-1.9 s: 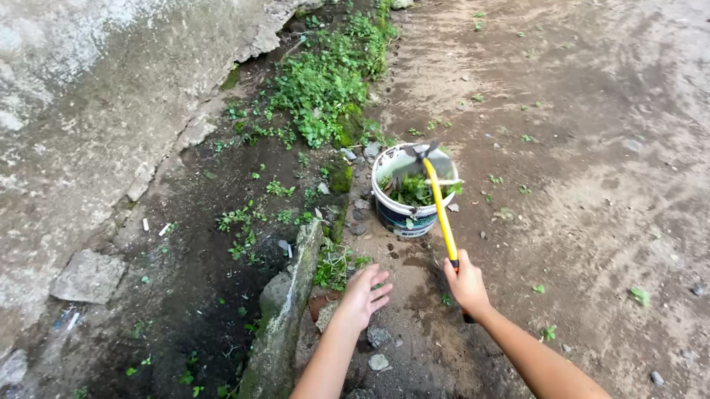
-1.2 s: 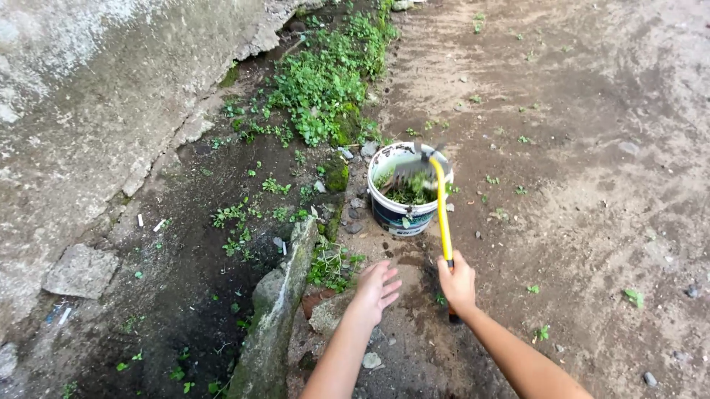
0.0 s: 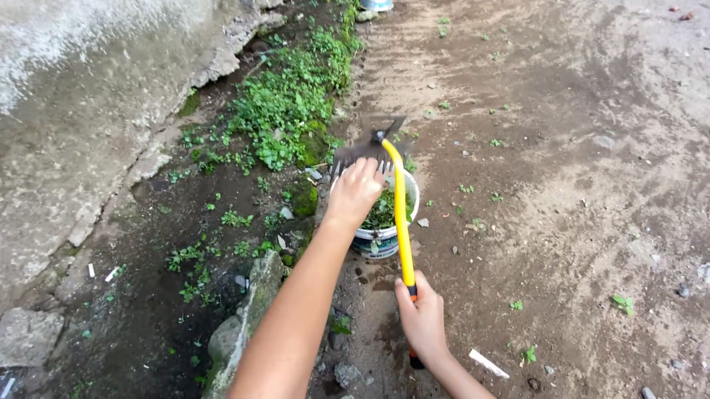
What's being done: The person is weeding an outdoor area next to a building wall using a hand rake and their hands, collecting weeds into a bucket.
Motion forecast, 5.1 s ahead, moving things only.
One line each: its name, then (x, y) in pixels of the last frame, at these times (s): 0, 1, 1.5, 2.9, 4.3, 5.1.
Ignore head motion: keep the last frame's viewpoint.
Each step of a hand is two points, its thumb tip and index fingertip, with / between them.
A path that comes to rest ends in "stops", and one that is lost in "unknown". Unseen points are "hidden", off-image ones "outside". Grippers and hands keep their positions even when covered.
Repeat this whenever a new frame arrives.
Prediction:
yellow-handled hand rake: (402, 227) (377, 274) (368, 294) (460, 226) (435, 238) (508, 276)
bunch of leafy weeds with pale stems: hidden (317, 296) (312, 306) (400, 216) (400, 216) hidden
small handful of green leaves: hidden hidden hidden (331, 313) (323, 255) hidden
left hand: (371, 183)/(371, 184) (313, 322)/(307, 306) (305, 327)/(305, 323) (354, 244)/(341, 214) (331, 269)/(322, 281) (367, 271)/(362, 235)
right hand: (399, 281)/(406, 294) (393, 335)/(404, 345) (388, 351)/(398, 362) (451, 289)/(449, 282) (437, 303)/(432, 297) (496, 321)/(497, 311)

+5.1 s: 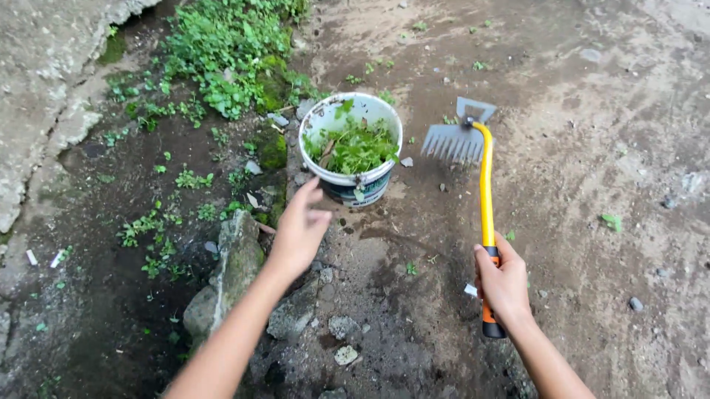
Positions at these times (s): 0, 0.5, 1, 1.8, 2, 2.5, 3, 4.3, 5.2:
yellow-handled hand rake: (486, 199) (478, 226) (544, 210) (546, 200) (547, 203) (571, 199) (575, 208) (557, 212) (526, 221)
small green weed sprig: (410, 268) (410, 268) (410, 268) (390, 239) hidden hidden hidden hidden hidden
small green weed sprig: (509, 236) (509, 236) (509, 236) (509, 236) (509, 236) (509, 236) (509, 236) (448, 244) hidden
right hand: (476, 249)/(476, 238) (483, 288)/(487, 265) (557, 268)/(555, 242) (549, 257)/(548, 235) (549, 257)/(549, 236) (567, 254)/(567, 232) (569, 259)/(571, 237) (554, 266)/(555, 244) (525, 276)/(533, 257)

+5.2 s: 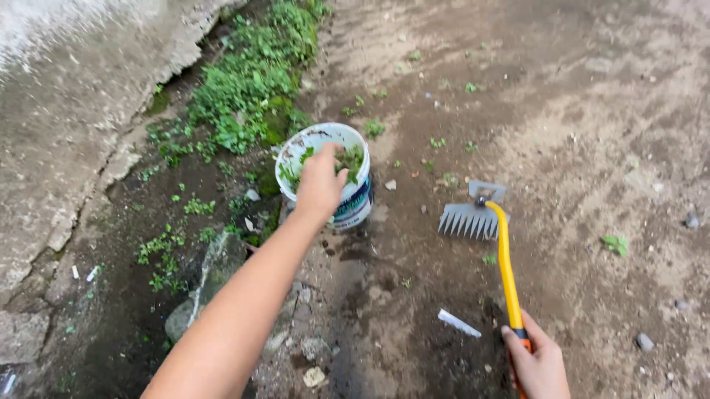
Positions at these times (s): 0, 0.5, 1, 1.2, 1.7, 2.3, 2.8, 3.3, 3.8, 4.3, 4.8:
yellow-handled hand rake: (507, 272) (483, 287) (485, 232) (483, 209) (537, 225) (526, 240) (546, 235) (529, 234) (526, 242) (525, 243) (504, 255)
small green weed sprig: (488, 259) (488, 259) (488, 259) (488, 259) (488, 259) (471, 294) hidden hidden hidden hidden hidden
left hand: (347, 176)/(341, 154) (302, 257)/(297, 223) (288, 298)/(289, 284) (302, 294)/(302, 280) (443, 303)/(438, 288) (461, 301)/(459, 298) (453, 262)/(455, 265) (322, 194)/(319, 171) (394, 303)/(386, 299) (417, 291)/(390, 275) (408, 299)/(407, 296)
right hand: (503, 329)/(515, 310) (485, 340)/(491, 320) (512, 271)/(514, 257) (506, 246)/(506, 242) (568, 275)/(566, 255) (547, 288)/(543, 266) (564, 286)/(561, 269) (551, 288)/(543, 262) (553, 298)/(547, 275) (551, 298)/(546, 276) (530, 306)/(524, 287)

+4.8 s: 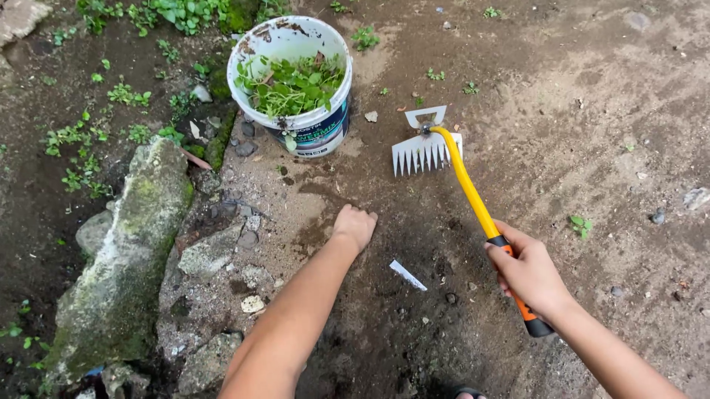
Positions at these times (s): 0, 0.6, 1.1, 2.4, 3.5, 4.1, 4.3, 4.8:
yellow-handled hand rake: (469, 191) (461, 183) (467, 154) (472, 68) (465, 51) (471, 45) (481, 45) (487, 61)
left hand: (365, 224)/(366, 221) (359, 176)/(352, 168) (189, 121)/(201, 115) (390, 136)/(387, 134) (360, 107)/(353, 100) (355, 117)/(354, 116) (382, 103)/(377, 104) (409, 106)/(397, 103)
right hand: (483, 245)/(482, 225) (475, 240)/(478, 216) (481, 201)/(478, 191) (467, 112)/(471, 96) (457, 99)/(465, 83) (469, 92)/(472, 76) (476, 93)/(482, 74) (483, 106)/(489, 89)

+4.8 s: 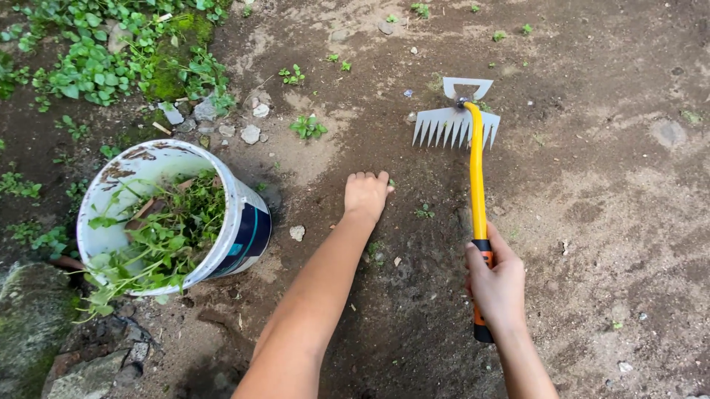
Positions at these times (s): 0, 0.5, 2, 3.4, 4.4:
yellow-handled hand rake: (477, 185) (433, 165) (356, 140) (400, 69) (297, 219)
white and blue plastic bucket: (171, 217) (171, 217) (196, 223) (484, 237) (423, 221)
left hand: (391, 191)/(378, 185) (345, 168)/(341, 167) (142, 235)/(116, 239) (432, 213)/(423, 209) (183, 232)/(178, 239)
right hand: (466, 246)/(478, 218) (426, 231)/(435, 201) (385, 176)/(376, 143) (424, 122)/(419, 78) (327, 248)/(311, 212)

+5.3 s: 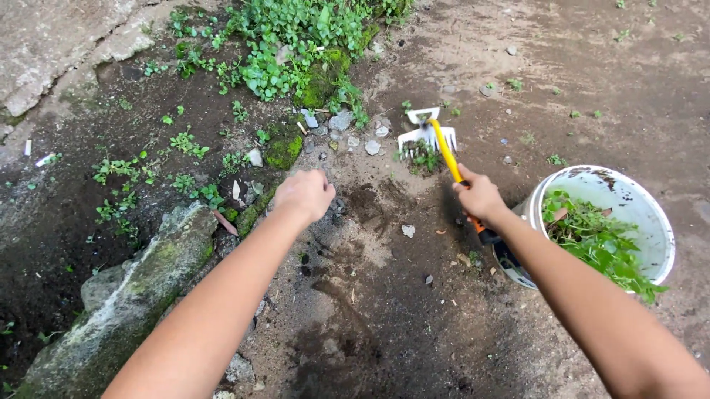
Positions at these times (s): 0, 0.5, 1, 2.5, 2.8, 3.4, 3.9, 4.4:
yellow-handled hand rake: (449, 158) (480, 166) (457, 140) (455, 162) (473, 121) (601, 201) (667, 221) (691, 222)
bushy green weed tuft: (424, 157) (428, 154) (433, 151) (406, 143) (416, 106) hidden hidden hidden
left hand: (329, 189)/(324, 192) (346, 191)/(340, 191) (333, 196)/(329, 198) (342, 194)/(339, 194) (344, 188)/(342, 190) (520, 151)/(526, 132) (580, 147)/(585, 145) (569, 194)/(583, 193)
right hand: (454, 187)/(460, 164) (494, 187)/(488, 174) (462, 169)/(463, 146) (472, 182)/(469, 194) (498, 156)/(485, 150) (611, 268)/(616, 226) (663, 300)/(674, 258) (675, 295)/(692, 253)

